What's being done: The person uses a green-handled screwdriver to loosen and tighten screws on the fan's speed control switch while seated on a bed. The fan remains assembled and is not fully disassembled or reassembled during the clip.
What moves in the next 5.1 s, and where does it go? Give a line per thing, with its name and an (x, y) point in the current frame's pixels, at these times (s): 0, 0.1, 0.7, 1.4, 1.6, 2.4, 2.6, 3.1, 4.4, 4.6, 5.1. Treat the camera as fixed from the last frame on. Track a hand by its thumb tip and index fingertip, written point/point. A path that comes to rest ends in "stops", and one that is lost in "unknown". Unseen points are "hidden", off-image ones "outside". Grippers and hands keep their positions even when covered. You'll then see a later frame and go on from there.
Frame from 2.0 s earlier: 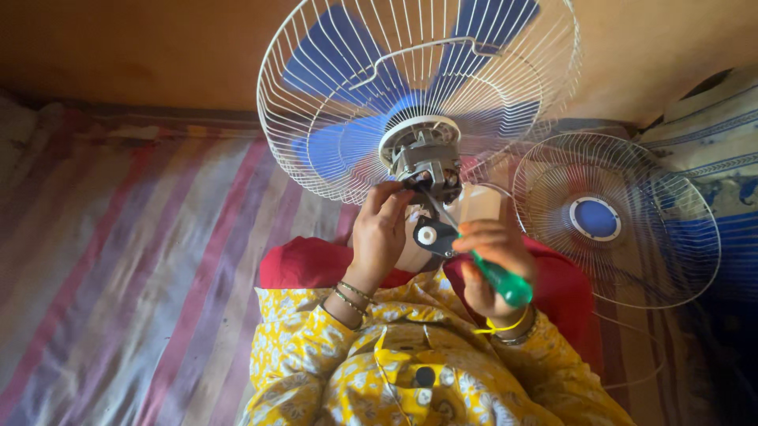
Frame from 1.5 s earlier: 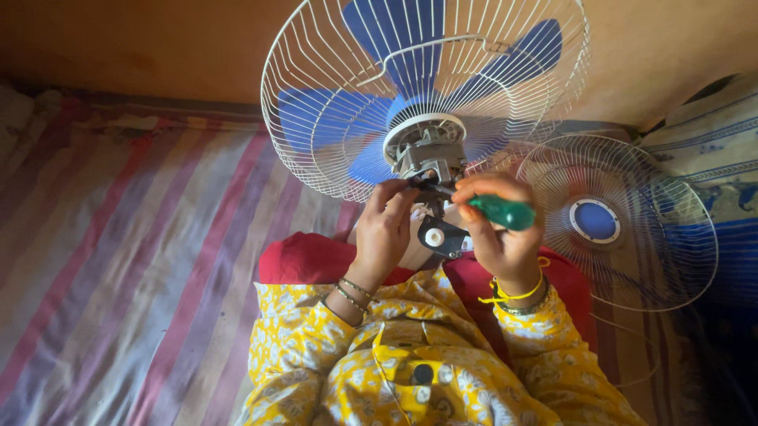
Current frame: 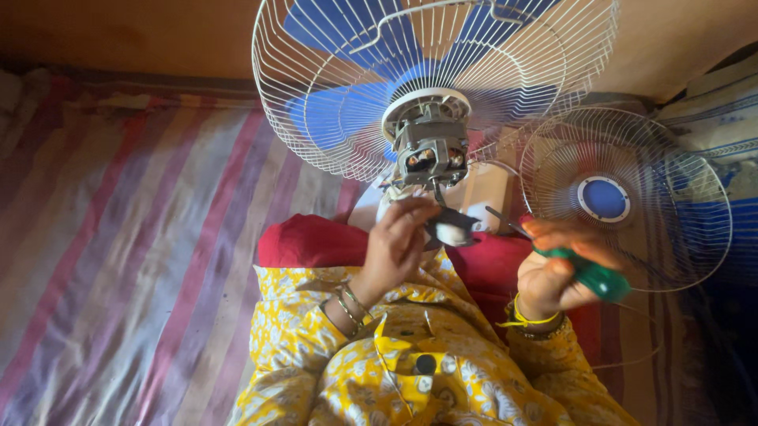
green-handled screwdriver: (566, 259) (553, 243) (564, 238) (569, 246) (573, 249) (610, 259) (554, 206) (519, 168) (591, 208) (593, 207) (585, 209)
black switch housing with white knob: (452, 227) (472, 221) (467, 212) (465, 222) (468, 220) (468, 224) (469, 221) (466, 221) (471, 218) (469, 213) (466, 218)
left hand: (417, 228)/(432, 211) (433, 235)/(441, 222) (424, 187)/(438, 190) (439, 186)/(430, 197) (441, 182)/(431, 199) (438, 189)/(437, 197) (447, 188)/(443, 197) (444, 186)/(449, 192) (445, 215)/(465, 223) (431, 208)/(456, 227) (438, 203)/(467, 203)
right hand: (565, 268)/(585, 245) (542, 236)/(559, 219) (541, 226)/(558, 216) (553, 236)/(571, 223) (555, 237)/(571, 225) (620, 286)/(643, 252) (549, 217)/(570, 184) (494, 167)/(541, 144) (582, 208)/(638, 197) (583, 208)/(639, 200) (573, 211)/(629, 200)

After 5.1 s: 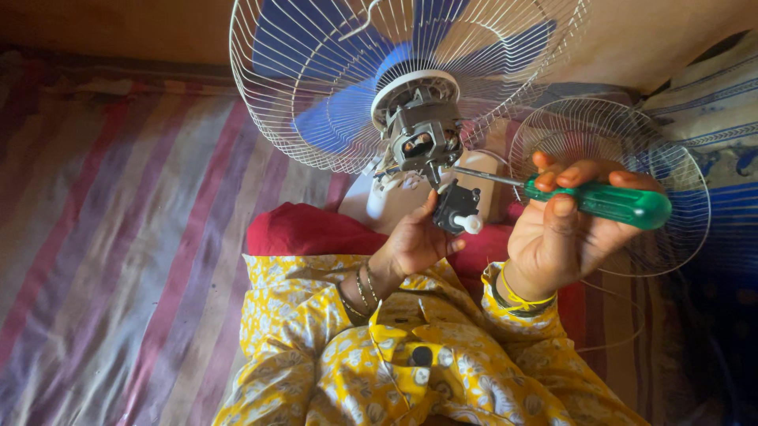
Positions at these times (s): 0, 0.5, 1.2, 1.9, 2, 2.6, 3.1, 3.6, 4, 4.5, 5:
green-handled screwdriver: (574, 195) (568, 200) (571, 202) (572, 202) (571, 202) (565, 200) (522, 189) (483, 183) (458, 206) (454, 251) (470, 190)
black switch housing with white knob: (457, 208) (458, 206) (462, 202) (458, 202) (458, 202) (456, 204) (442, 211) (435, 217) (437, 218) (439, 220) (441, 222)
left hand: (429, 194)/(458, 194) (428, 193)/(449, 195) (434, 192)/(460, 178) (427, 187)/(452, 183) (429, 195)/(452, 188) (431, 204)/(443, 200) (410, 198)/(430, 219) (400, 199)/(398, 197) (435, 203)/(427, 167) (433, 215)/(435, 193) (461, 244)/(439, 199)
right hand: (563, 196)/(617, 185) (559, 198)/(613, 189) (560, 199)/(616, 191) (564, 202)/(616, 193) (564, 202)/(616, 193) (556, 200)/(611, 188) (497, 198)/(546, 177) (457, 184)/(490, 167) (434, 197)/(450, 188) (434, 254)/(450, 239) (453, 201)/(471, 176)

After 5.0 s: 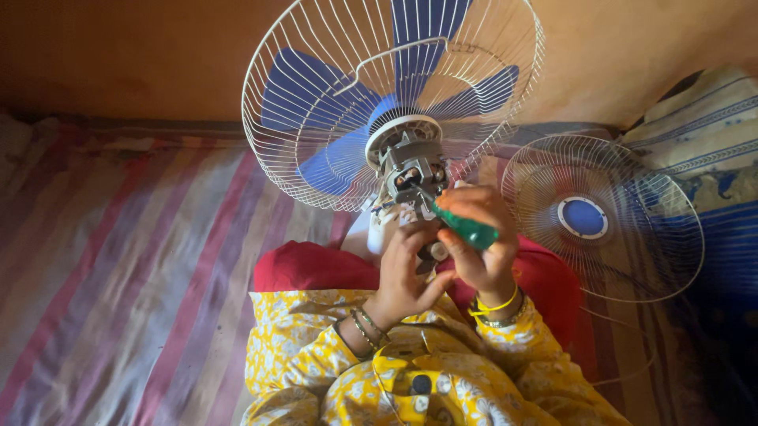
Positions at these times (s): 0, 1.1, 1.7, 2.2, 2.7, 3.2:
green-handled screwdriver: (457, 220) (447, 255) (432, 238) (438, 262) (447, 237) (444, 228)
table fan with blue blades: (404, 135) (408, 150) (420, 123) (419, 128) stops
left hand: (455, 272)/(431, 230) (443, 252)/(440, 228) (434, 252)/(423, 229) (436, 267)/(439, 242) stops
right hand: (443, 231)/(457, 208) (437, 273)/(448, 251) (417, 286)/(440, 262) (420, 291)/(448, 284) (438, 269)/(466, 245) (441, 255)/(471, 234)

